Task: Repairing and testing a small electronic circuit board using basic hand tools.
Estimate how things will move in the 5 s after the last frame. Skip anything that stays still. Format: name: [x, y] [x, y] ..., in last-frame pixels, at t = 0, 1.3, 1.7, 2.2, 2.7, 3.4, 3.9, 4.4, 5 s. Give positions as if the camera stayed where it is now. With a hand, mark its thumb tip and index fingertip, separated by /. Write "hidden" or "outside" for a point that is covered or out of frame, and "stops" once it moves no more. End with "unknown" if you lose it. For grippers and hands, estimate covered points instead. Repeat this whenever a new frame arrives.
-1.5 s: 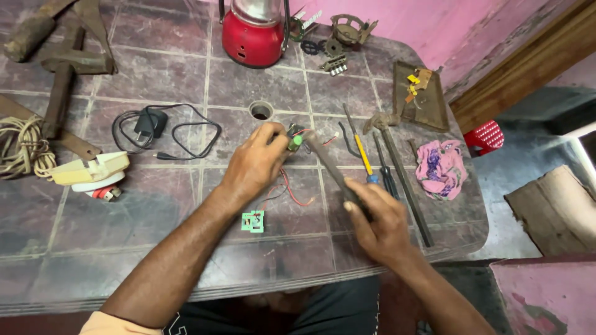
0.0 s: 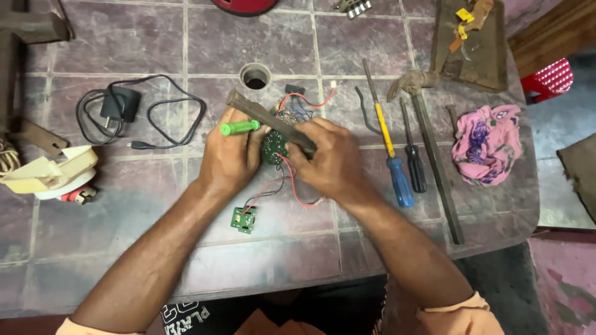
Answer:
green-handled screwdriver: [238, 128] [241, 128] [289, 158] [333, 138] [314, 152] [284, 117] [286, 124] stops
rusty metal chisel: [272, 123] [303, 125] [304, 212] [355, 153] [334, 181] [367, 99] [359, 101] stops
green circuit board with wires: [276, 145] [276, 150] [286, 148] [289, 142] [294, 148] [281, 153] [276, 157] stops
left hand: [265, 127]/[263, 115] [263, 132]/[261, 122] [281, 155]/[283, 140] [288, 161]/[289, 134] [290, 160]/[296, 135] [280, 142]/[273, 135] [282, 142]/[273, 137] [282, 146]/[277, 137] [281, 148]/[277, 138]
right hand: [294, 143]/[297, 136] [313, 140]/[321, 136] [282, 184]/[300, 155] [334, 139]/[342, 130] [311, 152]/[322, 140] [350, 127]/[365, 100] [345, 126]/[354, 107] stops

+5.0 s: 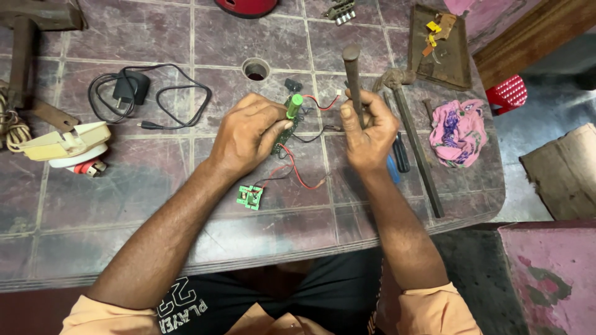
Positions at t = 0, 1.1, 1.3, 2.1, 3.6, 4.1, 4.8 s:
green-handled screwdriver: [293, 107] [297, 111] [301, 112] [299, 109] [278, 90] [257, 67] [256, 64]
rusty metal chisel: [355, 88] [351, 121] [362, 133] [365, 139] [362, 112] [322, 94] [314, 107]
green circuit board with wires: [285, 133] [282, 136] [284, 134] [284, 136] [285, 127] [280, 123] [280, 121]
short black wire: [316, 135] [316, 135] [316, 135] [316, 135] [316, 135] [321, 145] [330, 124]
left hand: [289, 125]/[287, 116] [289, 128]/[286, 117] [291, 129]/[288, 118] [292, 125]/[281, 118] [282, 117]/[273, 113] [254, 96]/[251, 94] [246, 96]/[254, 97]
right hand: [344, 106]/[350, 93] [373, 150]/[373, 126] [385, 164]/[383, 142] [385, 172]/[389, 148] [378, 155]/[384, 125] [317, 117]/[322, 114] [327, 130]/[330, 127]

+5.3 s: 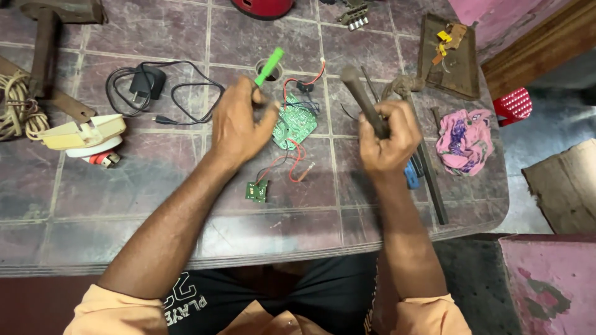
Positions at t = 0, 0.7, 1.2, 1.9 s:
green-handled screwdriver: [267, 70] [280, 75] [280, 74] [275, 83]
rusty metal chisel: [365, 102] [372, 98] [342, 111] [412, 81]
green circuit board with wires: [294, 125] [295, 126] [303, 132] [285, 144]
left hand: [271, 99]/[254, 98] [291, 122]/[269, 110] [298, 129]/[276, 111] [284, 134]/[267, 117]
right hand: [365, 113]/[376, 113] [346, 123]/[357, 111] [343, 123]/[350, 119] [377, 115]/[386, 100]

